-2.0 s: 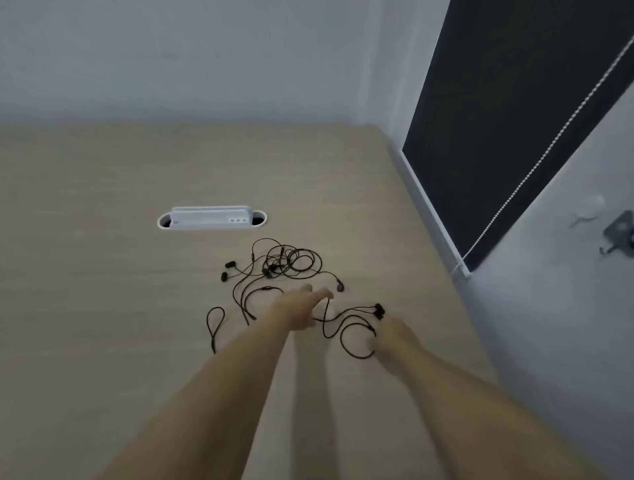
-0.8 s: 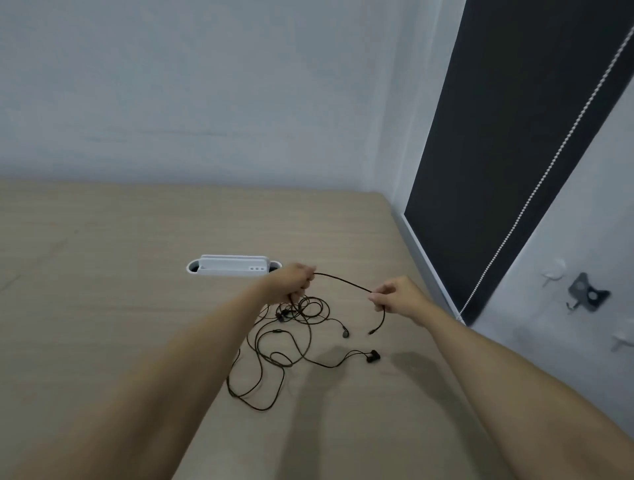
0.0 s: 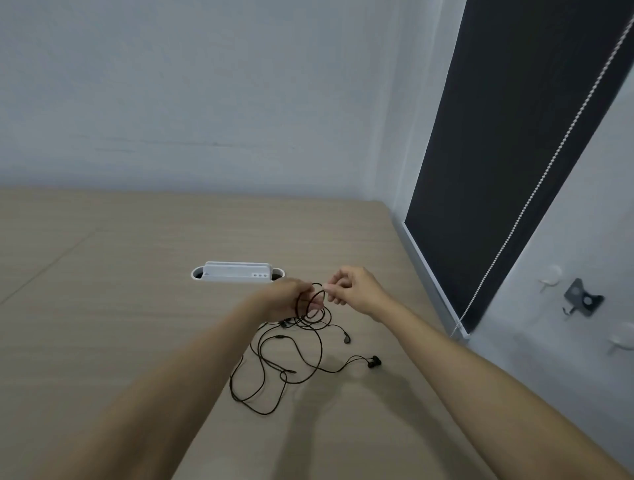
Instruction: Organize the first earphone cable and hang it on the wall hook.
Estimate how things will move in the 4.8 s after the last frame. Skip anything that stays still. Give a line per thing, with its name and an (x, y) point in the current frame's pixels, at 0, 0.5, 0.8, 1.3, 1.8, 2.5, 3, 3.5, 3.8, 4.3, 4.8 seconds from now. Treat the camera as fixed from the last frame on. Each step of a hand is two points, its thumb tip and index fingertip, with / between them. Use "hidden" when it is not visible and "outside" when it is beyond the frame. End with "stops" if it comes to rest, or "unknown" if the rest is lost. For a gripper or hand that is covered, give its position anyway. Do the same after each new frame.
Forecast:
black wired earphones: (310, 305) (316, 292) (296, 288) (314, 301) (300, 312) (280, 290) (296, 310) (288, 295) (281, 286) (297, 312) (292, 308)
left hand: (310, 287)/(316, 293) (305, 264)/(305, 267) (281, 248)/(277, 249) (292, 286)/(287, 297) (304, 293)/(299, 302) (272, 257)/(258, 260) (286, 277)/(280, 295) (279, 277)/(281, 272) (264, 259)/(260, 258) (289, 285)/(282, 297) (289, 285)/(288, 287)
right hand: (324, 287)/(330, 288) (332, 297)/(320, 305) (321, 332)/(319, 348) (326, 291)/(317, 287) (298, 303)/(303, 303) (332, 351)/(341, 364) (304, 289)/(301, 289) (286, 327)/(277, 335) (318, 348)/(320, 361) (326, 296)/(315, 291) (296, 295)/(304, 303)

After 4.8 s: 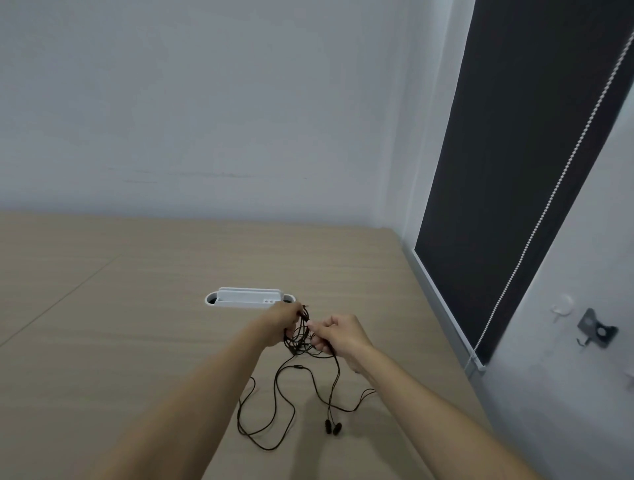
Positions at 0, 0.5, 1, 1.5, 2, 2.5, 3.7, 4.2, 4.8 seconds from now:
black wired earphones: (302, 335) (293, 308) (296, 344) (297, 339) (308, 337) (302, 351) (367, 339) (354, 338) (385, 344)
left hand: (300, 312)/(299, 313) (279, 287)/(274, 286) (301, 315)/(293, 336) (292, 321)/(297, 321) (303, 311)/(296, 319) (319, 322)/(314, 329) (373, 310)/(369, 326) (363, 306)/(353, 318) (389, 321)/(389, 337)
right hand: (306, 322)/(315, 330) (322, 383)/(317, 396) (330, 316)/(320, 319) (301, 338)/(301, 341) (328, 341)/(321, 326) (320, 337)/(323, 332) (394, 339)/(390, 338) (375, 339)/(382, 318) (400, 330)/(394, 334)

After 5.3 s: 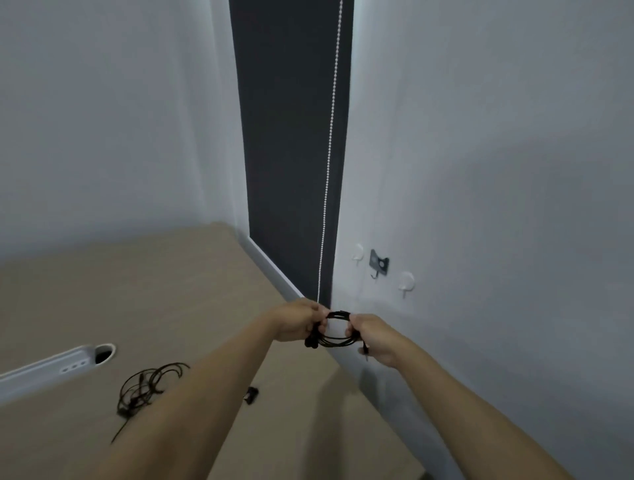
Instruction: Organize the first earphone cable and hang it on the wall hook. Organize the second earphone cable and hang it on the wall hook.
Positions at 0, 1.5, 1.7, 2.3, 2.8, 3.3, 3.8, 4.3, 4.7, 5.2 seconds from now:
black wired earphones: (336, 330) (397, 303) stops
black wired earphones: (251, 395) (251, 395) (251, 395) (251, 395) (251, 395) (92, 404) outside outside outside (38, 462)
left hand: (326, 313)/(328, 320) (385, 297)/(375, 286) (373, 321)/(364, 310) (193, 391)/(196, 383) (141, 449)/(146, 431) (195, 426)/(198, 436) (144, 400)/(138, 419) (143, 341)/(154, 340) (136, 336)/(164, 330) (140, 322)/(160, 352)
right hand: (352, 317)/(346, 330) (404, 317)/(409, 324) (398, 337)/(404, 345) (267, 396)/(268, 389) (231, 404)/(225, 403) (232, 384)/(237, 389) (225, 367)/(223, 363) (199, 378)/(186, 368) (155, 381)/(155, 384) (173, 314)/(169, 325)

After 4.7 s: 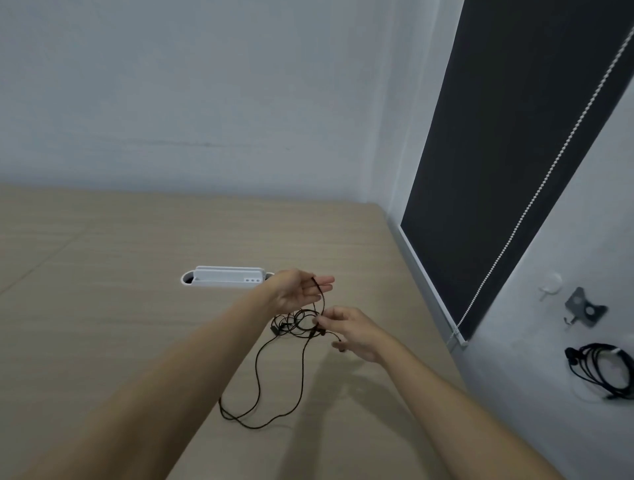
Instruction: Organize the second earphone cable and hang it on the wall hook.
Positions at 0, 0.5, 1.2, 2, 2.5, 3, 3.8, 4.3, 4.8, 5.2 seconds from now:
black wired earphones: (305, 341) (337, 337) (350, 369) (335, 299) (305, 332) (304, 301) (306, 304) (295, 290) (277, 269) (284, 296)
left hand: (312, 278)/(332, 282) (319, 268)/(327, 298) (300, 288)/(304, 300) (296, 286)/(283, 292) (265, 255)/(272, 255) (303, 283)/(317, 298) (293, 280)/(296, 287) (304, 277)/(285, 280) (268, 232)/(279, 227) (279, 268)/(285, 276)
right hand: (315, 319)/(316, 322) (344, 272)/(341, 279) (338, 332)/(339, 340) (351, 280)/(355, 284) (309, 328)/(298, 324) (320, 271)/(321, 268) (314, 296)/(310, 297) (353, 293)/(343, 297) (326, 339)/(319, 340) (314, 289)/(322, 295)

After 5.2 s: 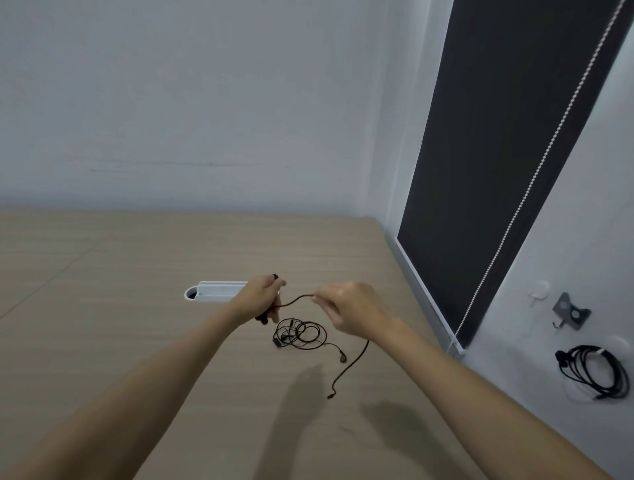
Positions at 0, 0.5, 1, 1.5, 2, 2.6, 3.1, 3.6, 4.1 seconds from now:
black wired earphones: (287, 304) (305, 285) (285, 301) (288, 305) (294, 316) (305, 285) (321, 293) (329, 285) (320, 291)
left hand: (281, 280)/(286, 288) (311, 262)/(332, 264) (290, 289)/(295, 288) (290, 286)/(301, 296) (306, 301)/(314, 311) (308, 258)/(292, 269) (313, 269)/(300, 278) (324, 261)/(311, 271) (314, 258)/(323, 268)
right hand: (315, 299)/(322, 304) (332, 287)/(331, 294) (306, 320)/(306, 323) (303, 316)/(302, 319) (312, 291)/(314, 292) (314, 296)/(302, 296) (317, 291)/(319, 286) (364, 290)/(357, 289) (331, 320)/(337, 329)

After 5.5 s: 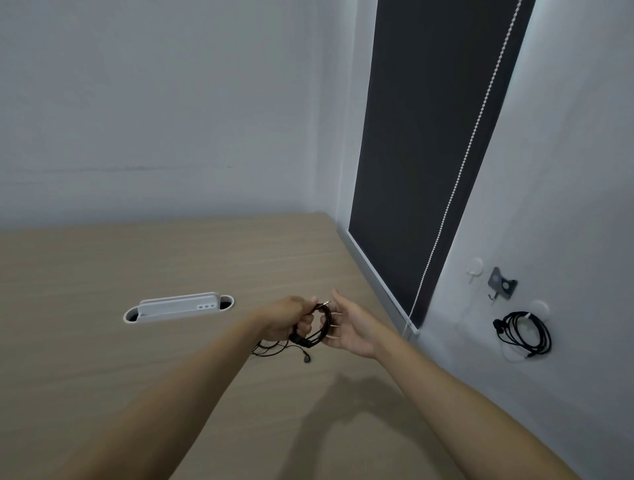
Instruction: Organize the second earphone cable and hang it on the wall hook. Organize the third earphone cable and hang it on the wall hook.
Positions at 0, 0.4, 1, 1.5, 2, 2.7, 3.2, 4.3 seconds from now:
black wired earphones: (312, 326) (317, 332) (383, 319) (462, 308) (484, 300) (483, 307) (483, 308) hidden
left hand: (317, 298)/(312, 310) (325, 303)/(316, 312) (377, 304)/(377, 309) (456, 296)/(464, 300) (479, 291)/(483, 289) (476, 305)/(472, 294) (402, 334)/(401, 329) (246, 357)/(249, 347)
right hand: (329, 289)/(320, 310) (327, 314)/(325, 321) (395, 311)/(388, 318) (480, 308)/(471, 314) (497, 313)/(496, 313) (484, 326)/(481, 322) (432, 355)/(431, 355) (285, 361)/(276, 351)

